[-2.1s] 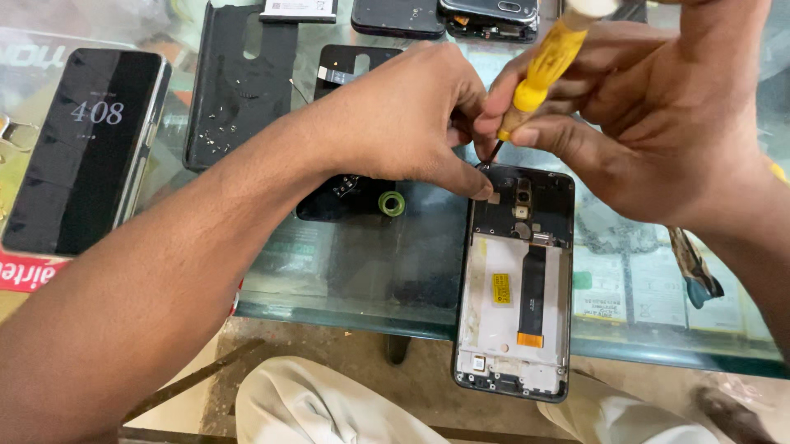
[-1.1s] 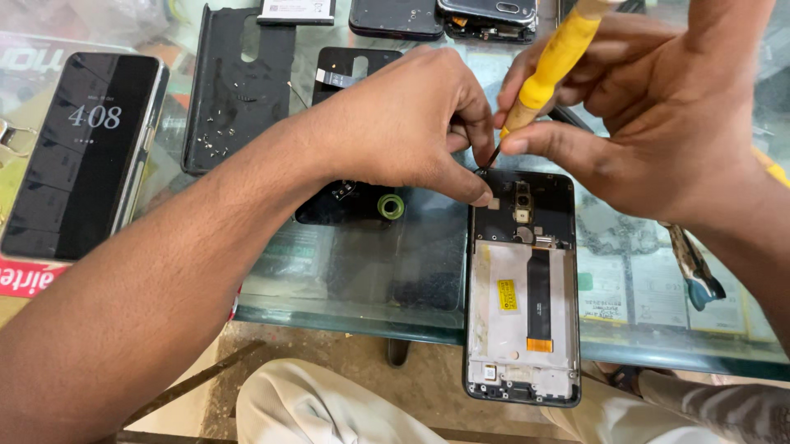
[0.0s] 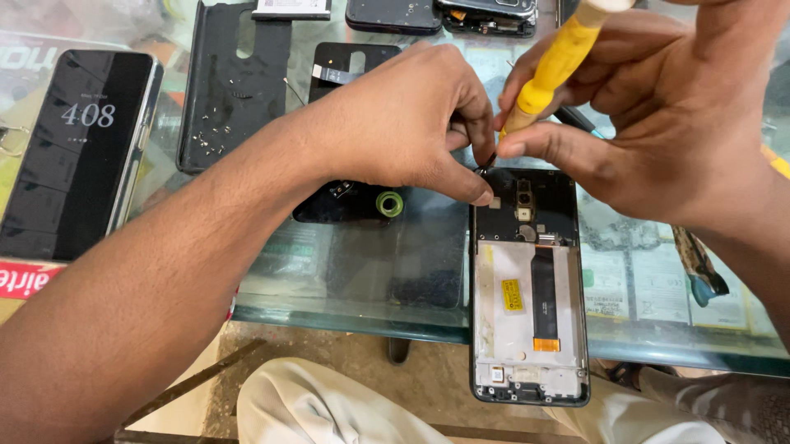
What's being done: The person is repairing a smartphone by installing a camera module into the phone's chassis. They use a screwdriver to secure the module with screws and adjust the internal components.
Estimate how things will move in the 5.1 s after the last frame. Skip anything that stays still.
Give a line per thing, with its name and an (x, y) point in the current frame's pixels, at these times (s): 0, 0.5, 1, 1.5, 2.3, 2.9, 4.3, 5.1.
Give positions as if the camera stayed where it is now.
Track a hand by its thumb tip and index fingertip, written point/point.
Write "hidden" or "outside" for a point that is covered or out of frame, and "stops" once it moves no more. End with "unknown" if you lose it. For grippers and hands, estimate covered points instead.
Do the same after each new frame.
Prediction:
opened smartphone chassis: (528, 286) (528, 287) (528, 287) (528, 288) (527, 287) (533, 286) (538, 282) (564, 260)
yellow screwdriver: (543, 86) (547, 85) (547, 86) (532, 96) (541, 76) (631, 36) (648, 223) (648, 223)
black and teal precision screwdriver: (576, 120) (576, 120) (576, 120) (576, 120) (576, 120) (576, 120) (544, 15) (265, 81)
left hand: (474, 201)/(470, 161) (472, 201)/(468, 167) (473, 200)/(469, 166) (475, 201)/(461, 158) (476, 202)/(460, 166) (475, 203)/(462, 166) (492, 197)/(483, 156) (542, 194)/(535, 196)
right hand: (530, 143)/outside (521, 137)/outside (524, 138)/outside (523, 138)/(581, 16) (524, 129)/outside (595, 67)/(596, 50) (587, 35)/(591, 14) (362, 69)/(337, 52)

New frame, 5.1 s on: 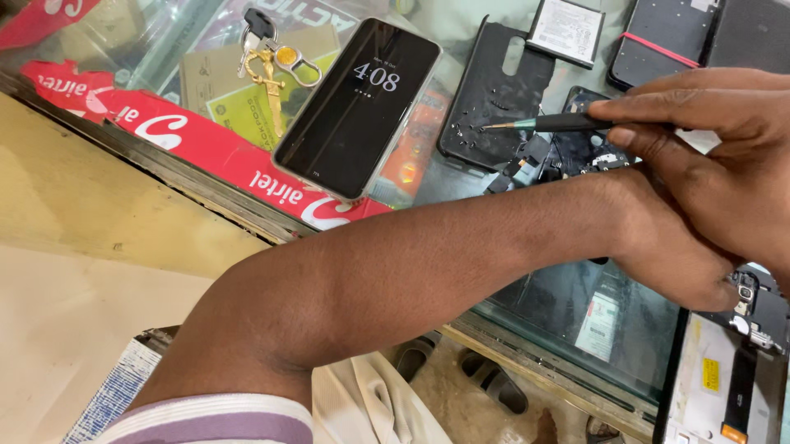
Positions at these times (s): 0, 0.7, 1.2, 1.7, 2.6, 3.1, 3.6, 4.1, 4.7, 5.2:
opened smartphone chassis: (728, 370) (726, 371) (726, 372) (722, 373) (721, 375) (718, 376) (701, 383) (689, 386) (694, 385) (710, 375)
black and teal precision screwdriver: (578, 122) (562, 136) (559, 138) (569, 133) (579, 133) (609, 113) outside outside outside outside
tiny screw: hidden hidden hidden hidden hidden hidden hidden (745, 238) (716, 244) (683, 262)
left hand: (732, 301)/(705, 297) (724, 304)/(688, 302) (719, 299)/(690, 296) (716, 298)/(678, 289) (716, 298)/(680, 291) (706, 288)/(674, 267) (667, 282)/(718, 251) (658, 289)/(714, 299) (677, 312)/(748, 297) (692, 319)/(754, 293)
right hand: (619, 132)/(608, 111) (620, 139)/(599, 127) (614, 151)/(603, 132) (618, 141)/(598, 120) (615, 139)/(610, 119) (650, 117)/(642, 97) outside outside outside outside

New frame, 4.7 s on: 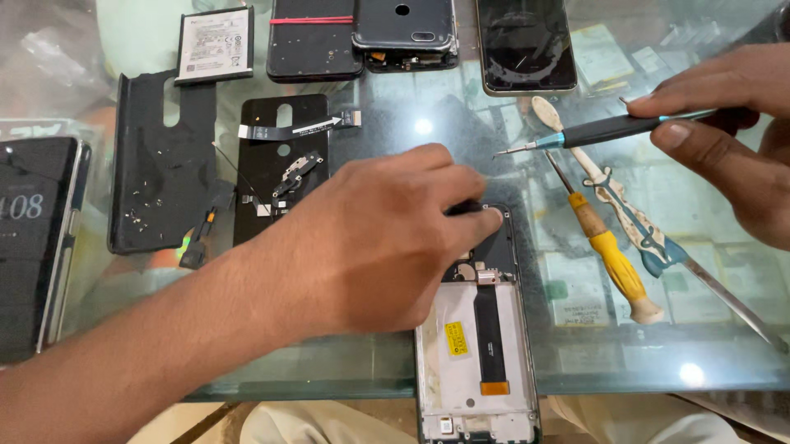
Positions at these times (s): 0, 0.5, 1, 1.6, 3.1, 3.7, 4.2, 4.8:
opened smartphone chassis: (474, 328) (471, 317) (478, 306) stops
black and teal precision screwdriver: (615, 128) (613, 148) (623, 164) (627, 163) (631, 167) (629, 168) (634, 168) (636, 169)
tiny screw: (495, 154) (497, 177) (509, 201) (513, 201) stops
left hand: (439, 262)/(488, 214) (445, 266)/(483, 211) (452, 262)/(468, 204) stops
right hand: (661, 127)/(647, 106) (668, 151)/(651, 137) (685, 161)/(669, 149) (678, 154)/(662, 146) (675, 157)/(669, 147) (687, 165)/(675, 152) (659, 158)/(667, 145) (660, 148)/(657, 135)

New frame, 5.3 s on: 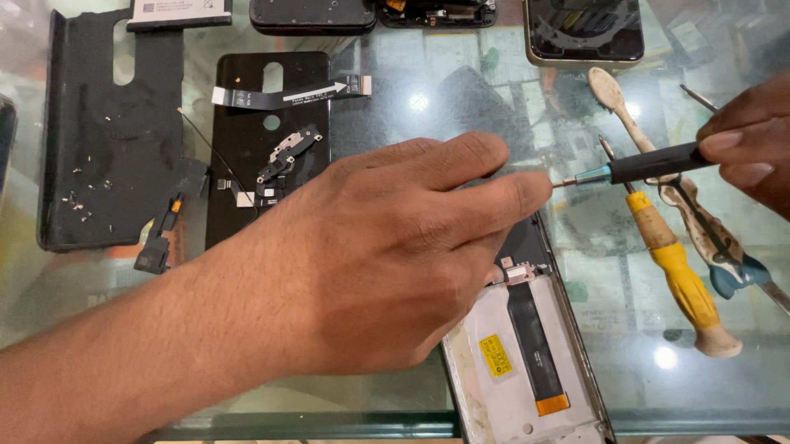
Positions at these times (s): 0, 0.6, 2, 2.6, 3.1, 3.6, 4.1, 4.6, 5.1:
opened smartphone chassis: (515, 331) (515, 331) (520, 331) (524, 338) (524, 337) (525, 335) (525, 335) (500, 310) (500, 312)
yellow screwdriver: (665, 249) (665, 249) (665, 249) (665, 249) (665, 249) (665, 249) outside outside outside
black and teal precision screwdriver: (667, 160) (669, 165) (668, 151) (607, 201) (651, 195) stops
left hand: (473, 262)/(461, 244) (475, 259)/(476, 228) (497, 286)/(450, 245) (485, 280)/(468, 238) (469, 277)/(452, 258) (484, 281)/(481, 215) (487, 276)/(492, 203) (469, 236)/(492, 189) (460, 220)/(498, 184)
right hand: (720, 153)/(708, 142) (734, 158)/(719, 146) (693, 212)/(677, 179) (656, 230)/(653, 200) (643, 249)/(659, 218) (639, 344)/(706, 308) outside outside (619, 31)/outside

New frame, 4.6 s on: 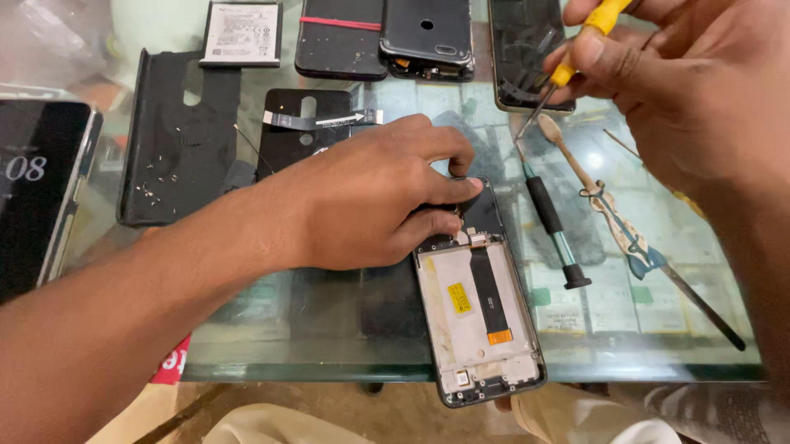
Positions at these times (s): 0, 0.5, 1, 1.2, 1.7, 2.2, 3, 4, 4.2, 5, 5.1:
yellow screwdriver: (595, 27) (574, 78) (558, 89) (556, 92) (555, 93) (557, 93) (556, 97) (561, 102) (560, 104) (558, 112) (556, 118)
left hand: (452, 233)/(470, 200) (445, 221)/(474, 195) stops
right hand: (599, 42)/(594, 21) (549, 95)/(551, 75) (533, 106)/(532, 88) (533, 113)/(532, 94) (531, 113)/(529, 92) (531, 114)/(529, 93) (527, 126)/(529, 103) (527, 134)/(531, 114) (524, 137)/(531, 117) (524, 144)/(536, 105) (520, 151)/(535, 105)

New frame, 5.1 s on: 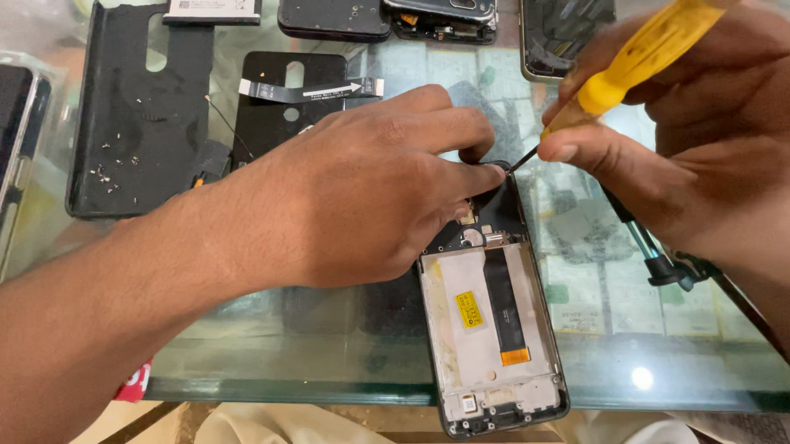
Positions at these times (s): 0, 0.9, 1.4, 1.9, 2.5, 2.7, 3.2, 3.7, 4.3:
right hand: (551, 132)/(576, 71) (543, 131)/(575, 53) (560, 137)/(581, 64) (556, 143)/(573, 86) (550, 155)/(573, 96) (532, 155)/(564, 85) (554, 153)/(581, 89) (548, 160)/(584, 72) (535, 156)/(550, 101)

